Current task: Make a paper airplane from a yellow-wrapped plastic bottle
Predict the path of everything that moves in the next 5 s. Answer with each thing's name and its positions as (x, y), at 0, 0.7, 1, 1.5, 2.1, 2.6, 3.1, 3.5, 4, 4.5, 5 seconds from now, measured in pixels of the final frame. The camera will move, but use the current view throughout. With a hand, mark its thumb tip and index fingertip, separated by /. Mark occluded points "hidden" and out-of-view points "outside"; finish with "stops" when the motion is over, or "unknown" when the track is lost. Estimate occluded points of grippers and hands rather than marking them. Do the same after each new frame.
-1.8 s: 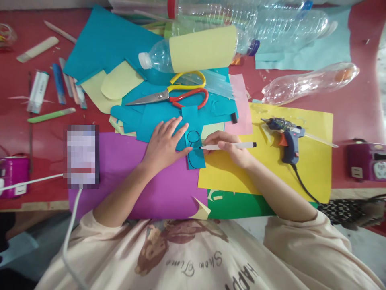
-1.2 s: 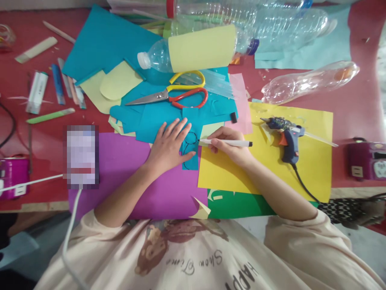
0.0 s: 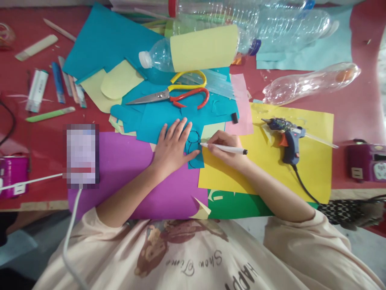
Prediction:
blue paper strip with propeller drawing: (194, 138) (193, 136) (193, 136) (193, 136) (190, 133) (190, 133) (190, 133) (190, 133) (198, 150) (203, 162) (203, 162)
white marker pen: (223, 148) (226, 148) (228, 148) (228, 149) (227, 150) (228, 152) (225, 157) (223, 158) (239, 137) (226, 147) (225, 148)
left hand: (198, 149)/(191, 123) (193, 147)/(191, 123) (193, 147)/(191, 123) (193, 147)/(191, 123) (192, 143)/(185, 119) (192, 144)/(185, 119) (193, 144)/(185, 119) (192, 144)/(185, 119) (195, 160)/(199, 146) (194, 181)/(205, 162) (193, 180)/(205, 163)
right hand: (206, 146)/(210, 148) (207, 147)/(212, 148) (210, 149)/(216, 151) (211, 149)/(218, 152) (209, 150)/(216, 153) (209, 153)/(218, 156) (210, 159)/(214, 161) (209, 161)/(212, 163) (222, 134)/(225, 138) (204, 147)/(216, 152) (207, 148)/(216, 152)

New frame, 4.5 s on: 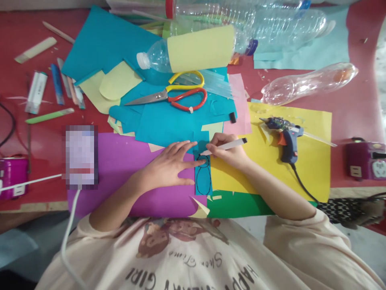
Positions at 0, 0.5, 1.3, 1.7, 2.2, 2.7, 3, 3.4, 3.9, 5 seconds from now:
white marker pen: (224, 147) (223, 147) (222, 145) (221, 143) (220, 142) (222, 139) (222, 139) (231, 139) (226, 145) (229, 139)
right hand: (202, 147)/(214, 152) (205, 148)/(214, 152) (203, 144)/(212, 149) (203, 142)/(211, 145) (201, 140)/(209, 142) (205, 135)/(211, 139) (205, 135)/(212, 138) (212, 133)/(220, 140) (210, 143)/(218, 149) (211, 135)/(220, 142)

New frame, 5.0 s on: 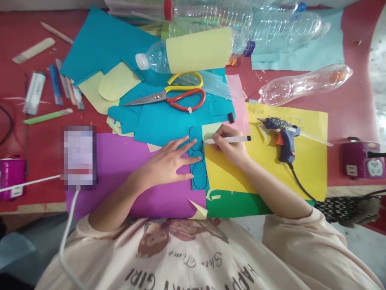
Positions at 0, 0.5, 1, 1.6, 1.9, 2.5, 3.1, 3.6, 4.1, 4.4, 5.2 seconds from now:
blue paper strip with propeller drawing: (198, 156) (199, 164) (199, 164) (200, 164) (200, 164) (200, 164) (198, 154) (195, 143) stops
white marker pen: (227, 139) (225, 137) (227, 137) (229, 137) (229, 138) (230, 139) (244, 126) (225, 139) (222, 138) (219, 144) (221, 150)
black marker cap: (230, 118) (230, 118) (230, 118) (230, 118) (230, 118) (230, 118) (229, 116) (204, 133) (183, 141) (186, 146) (189, 152)
left hand: (191, 174)/(199, 160) (193, 180)/(202, 168) (193, 180)/(202, 168) (193, 180)/(201, 168) (193, 179)/(202, 168) (193, 180)/(202, 169) (192, 170)/(200, 156) (194, 148)/(196, 130) (186, 141)/(185, 139) (193, 150)/(192, 147) (191, 157)/(198, 143)
right hand: (210, 136)/(218, 142) (206, 133)/(216, 139) (209, 132)/(216, 139) (212, 135)/(219, 140) (214, 134)/(220, 141) (213, 142)/(220, 146) (227, 118)/(232, 111) (203, 136)/(209, 126) (220, 129)/(209, 133) (209, 138)/(204, 142) (214, 142)/(193, 131)

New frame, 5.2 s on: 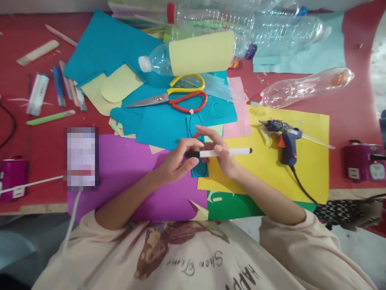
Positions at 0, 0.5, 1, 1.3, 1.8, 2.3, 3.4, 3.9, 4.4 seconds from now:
blue paper strip with propeller drawing: (198, 145) (198, 146) (191, 128) (185, 122) (168, 130) (157, 131) (151, 134) (153, 138) (153, 138)
white marker pen: (224, 152) (231, 116) (233, 128) stops
black marker cap: (192, 155) (233, 106) (236, 107) stops
scissors with red and yellow handles: (171, 97) (171, 97) (171, 97) (171, 97) (171, 97) (171, 97) hidden (231, 170) (224, 167)
left hand: (193, 159)/(201, 145) (195, 153)/(198, 136) (183, 139)/(181, 119) (157, 127)/(169, 115) (182, 136)/(172, 144) (175, 132)/(166, 143) (178, 134)/(173, 146) (180, 139)/(181, 152) (179, 137)/(180, 152)
right hand: (217, 145)/(195, 133) (217, 134)/(203, 127) (201, 144)/(205, 141) (202, 139)/(204, 138) (188, 135)/(196, 140) (177, 94)/(168, 88) unknown

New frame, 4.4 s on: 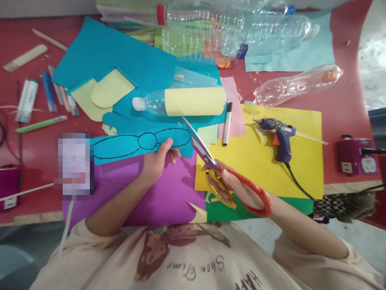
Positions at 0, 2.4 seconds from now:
blue paper strip with propeller drawing: (147, 142) (153, 126)
right hand: (221, 172)/(213, 185) (224, 180)/(211, 183)

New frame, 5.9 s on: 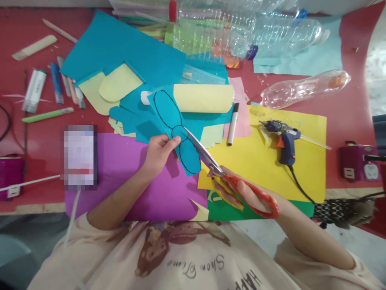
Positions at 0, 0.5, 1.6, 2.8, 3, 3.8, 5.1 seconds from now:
blue paper strip with propeller drawing: (178, 134) (179, 135) (181, 141) (181, 139) (181, 138) (182, 137) (185, 146)
left hand: (181, 137)/(168, 151) (183, 140)/(165, 153) (194, 146)/(183, 156) (183, 143)/(175, 162) (183, 141)/(172, 159) (179, 139)/(160, 150) (182, 141)/(161, 151)

